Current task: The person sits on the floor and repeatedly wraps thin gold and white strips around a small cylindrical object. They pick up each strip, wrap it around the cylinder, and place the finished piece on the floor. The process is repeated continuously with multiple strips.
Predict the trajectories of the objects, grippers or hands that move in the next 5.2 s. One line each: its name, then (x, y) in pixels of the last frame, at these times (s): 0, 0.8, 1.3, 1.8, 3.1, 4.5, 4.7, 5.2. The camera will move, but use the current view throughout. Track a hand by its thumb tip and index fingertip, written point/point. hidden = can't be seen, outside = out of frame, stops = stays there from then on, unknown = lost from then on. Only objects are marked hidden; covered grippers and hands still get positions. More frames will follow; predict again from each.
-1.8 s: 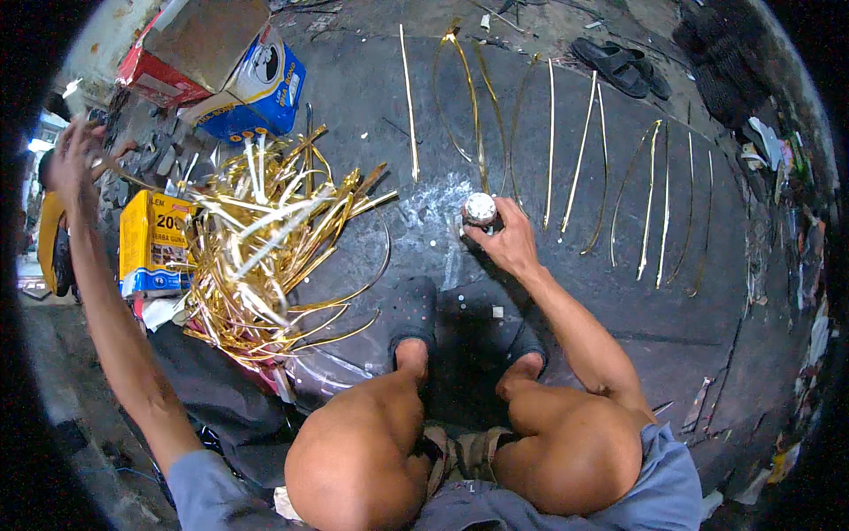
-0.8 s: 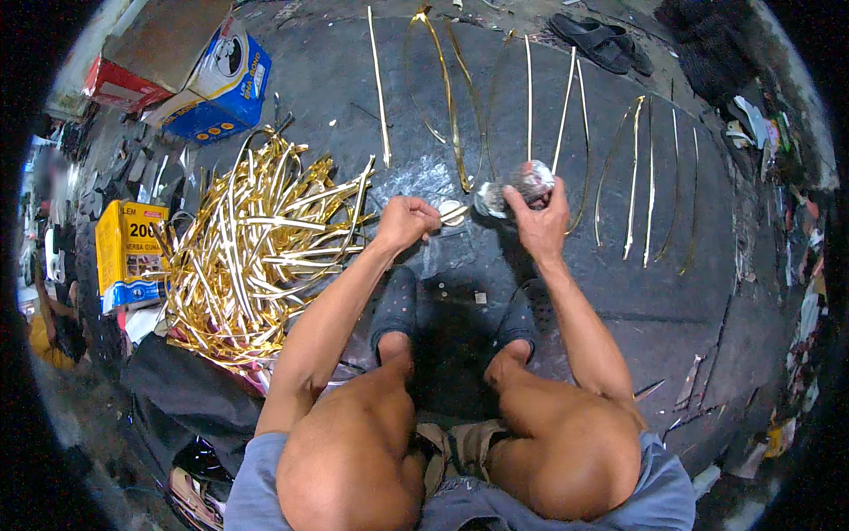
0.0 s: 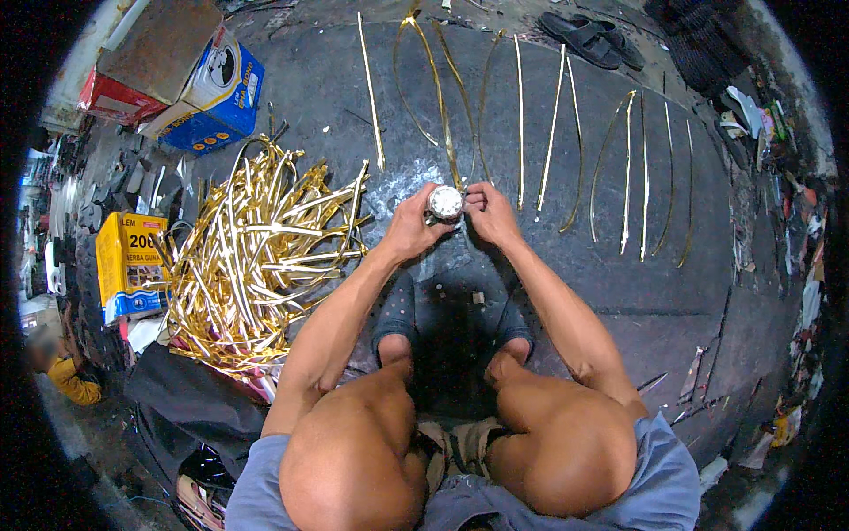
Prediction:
cylindrical glue bottle: (444, 204) (439, 207) (444, 209) (444, 209) (520, 190) (450, 207) (450, 207) (440, 211)
thin gold and white strip: (464, 200) (573, 151) (659, 187) (703, 213) stops
thin gold and white strip: hidden hidden hidden (370, 186) (425, 228) (534, 182) (577, 174) (582, 23)
left hand: (453, 227)/(445, 194) (445, 225)/(440, 196) (364, 198)/(357, 179) (348, 200)/(345, 194) (417, 238)/(430, 225) (449, 224)/(445, 194) (449, 224)/(444, 193) (335, 220)/(324, 203)
right hand: (465, 209)/(469, 189) (705, 109)/(694, 97) (801, 119)/(798, 112) (678, 253)/(678, 254) (498, 190)/(534, 176) (608, 167)/(603, 160) (699, 159)/(689, 147) (730, 3)/(729, 6)

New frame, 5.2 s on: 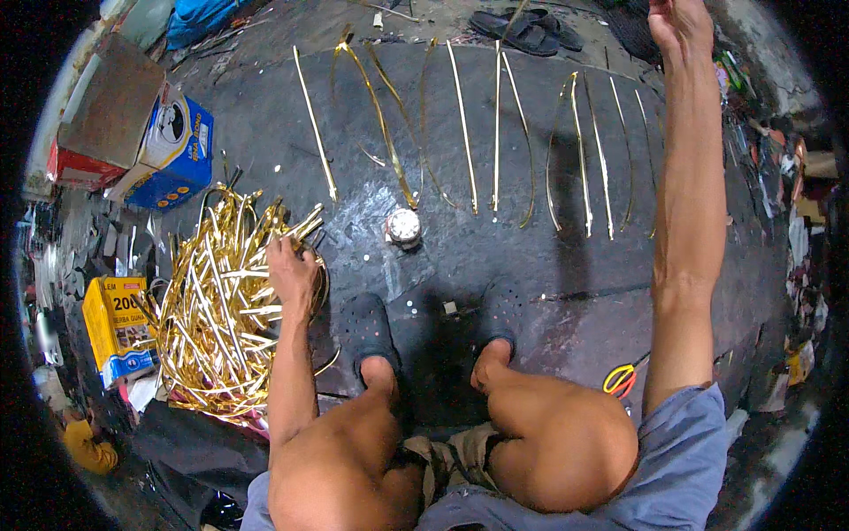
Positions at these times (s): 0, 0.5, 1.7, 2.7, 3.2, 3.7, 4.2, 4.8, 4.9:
cylindrical glue bottle: (403, 228) (403, 228) (457, 208) (405, 227) stops
thin gold and white strip: (515, 16) (553, 135) (526, 143) stops
thin gold and white strip: hidden (197, 276) (388, 262) (429, 219) (469, 192) (477, 68) (533, 70) (480, 122) (480, 122)
thin gold and white strip: hidden hidden hidden hidden hidden hidden (269, 269) (358, 217) (376, 225)
left hand: (303, 253)/(290, 238) (194, 268)/(198, 268) (379, 267)/(391, 253) (409, 243)/(404, 209) (411, 240)/(407, 213) (376, 235)/(367, 207) (270, 261)/(269, 257) (336, 245)/(342, 231) (364, 249)/(369, 235)
right hand: outside (551, 205)/(563, 205) (437, 220)/(460, 199) (426, 221)/(433, 210) (630, 148)/(624, 132) outside (552, 77)/(565, 81) (426, 253)/(425, 204) (415, 248)/(417, 209)

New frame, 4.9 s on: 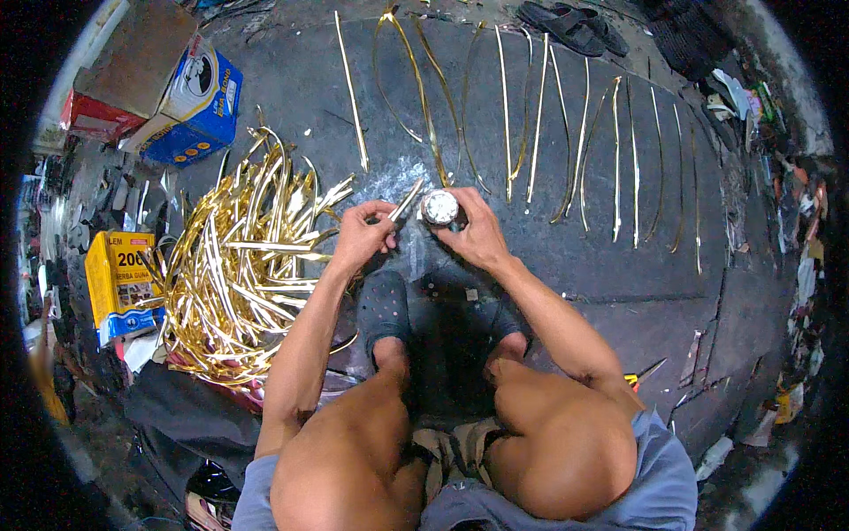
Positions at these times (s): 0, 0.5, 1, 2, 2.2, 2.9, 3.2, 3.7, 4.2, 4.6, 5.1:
cylindrical glue bottle: (439, 208) (441, 190) (455, 189) (435, 208) (436, 207) (438, 211) (438, 211) (438, 211) (484, 177) (480, 188) (477, 185)
thin gold and white strip: (403, 202) (393, 232) (423, 218) (473, 194) (533, 176) (480, 19) (519, 68) (495, 107) stops
thin gold and white strip: hidden hidden hidden hidden hidden hidden (262, 244) (243, 306) (403, 235) (358, 250) (424, 212)
left hand: (389, 225)/(395, 211) (389, 241)/(406, 220) (407, 219)/(414, 220) (440, 224)/(437, 193) (442, 223)/(437, 194) (311, 250)/(310, 241) (260, 246)/(257, 255) (134, 279)/(125, 273) (411, 231)/(408, 209) (329, 279)/(344, 242) (403, 215)/(406, 215)
right hand: (442, 230)/(448, 190) (427, 210)/(447, 187) (445, 211)/(463, 188) (503, 178)/(521, 177) (645, 146)/(663, 151) outside (538, 112)/(540, 118) (444, 238)/(452, 191) (462, 188)/(490, 166) (464, 197)/(493, 175) (459, 197)/(487, 176)

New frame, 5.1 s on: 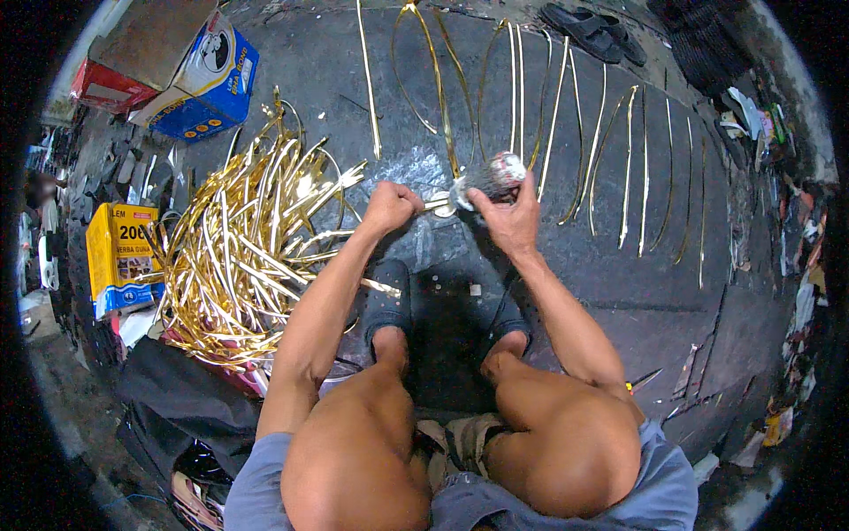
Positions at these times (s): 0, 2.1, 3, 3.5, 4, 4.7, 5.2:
cylindrical glue bottle: (491, 179) (457, 196) (454, 197) (447, 176) (461, 183) (449, 195) (448, 195)
thin gold and white strip: (435, 203) (515, 56) (453, 82) stops
thin gold and white strip: hidden hidden (394, 179) (395, 222) (429, 210) (469, 196) (483, 179)
left hand: (413, 204)/(416, 205) (390, 180)/(381, 157) (387, 197)/(391, 182) (398, 222)/(411, 203) (420, 209)/(424, 207) (455, 216)/(448, 180) (450, 211)/(443, 180)

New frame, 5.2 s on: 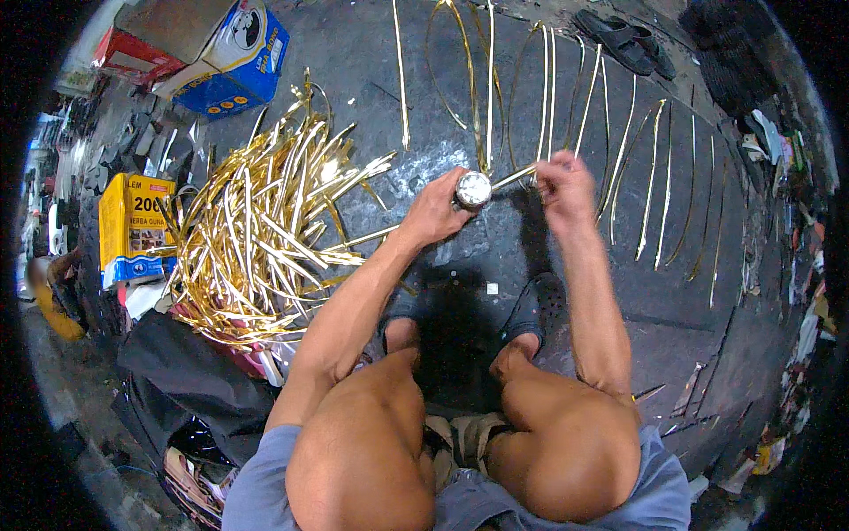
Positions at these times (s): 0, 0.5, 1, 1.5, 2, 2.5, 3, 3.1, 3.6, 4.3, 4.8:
cylindrical glue bottle: (472, 191) (474, 191) (475, 195) (475, 195) (475, 195) (491, 182) (522, 186) (508, 188) (529, 183) (474, 185) (474, 186)
thin gold and white strip: (511, 178) (595, 91) (468, 75) (408, 77) (402, 71) stops
thin gold and white strip: hidden hidden hidden (364, 175) (173, 275) (176, 221) (444, 215) (435, 234) (462, 200) (492, 195) (493, 190)
left hand: (473, 207)/(468, 175) (472, 208)/(469, 173) (367, 175)/(364, 159) (351, 166)/(345, 163) (79, 290)/(75, 296) unknown

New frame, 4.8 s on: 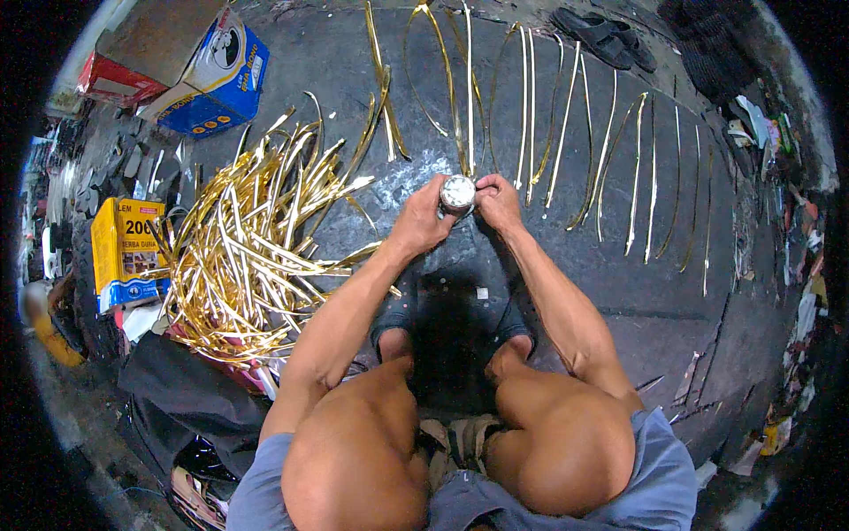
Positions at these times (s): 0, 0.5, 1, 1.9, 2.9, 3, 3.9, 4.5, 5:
cylindrical glue bottle: (458, 194) (452, 198) (454, 203) (454, 203) (530, 188) (526, 185) (458, 195) (457, 198) (437, 205)
thin gold and white strip: (478, 195) (581, 167) (561, 134) (540, 104) stops
thin gold and white strip: hidden hidden hidden (415, 169) (423, 228) (417, 226) (479, 195) (644, 152) (630, 47)
left hand: (455, 215)/(450, 179) (452, 215)/(449, 181) (393, 151)/(396, 128) (396, 188)/(399, 193) (421, 228)/(429, 228) (421, 226)/(428, 228) (456, 212)/(453, 178) (441, 214)/(446, 181) (349, 150)/(335, 125)
right hand: (474, 197)/(479, 188) (706, 156)/(698, 145) unknown

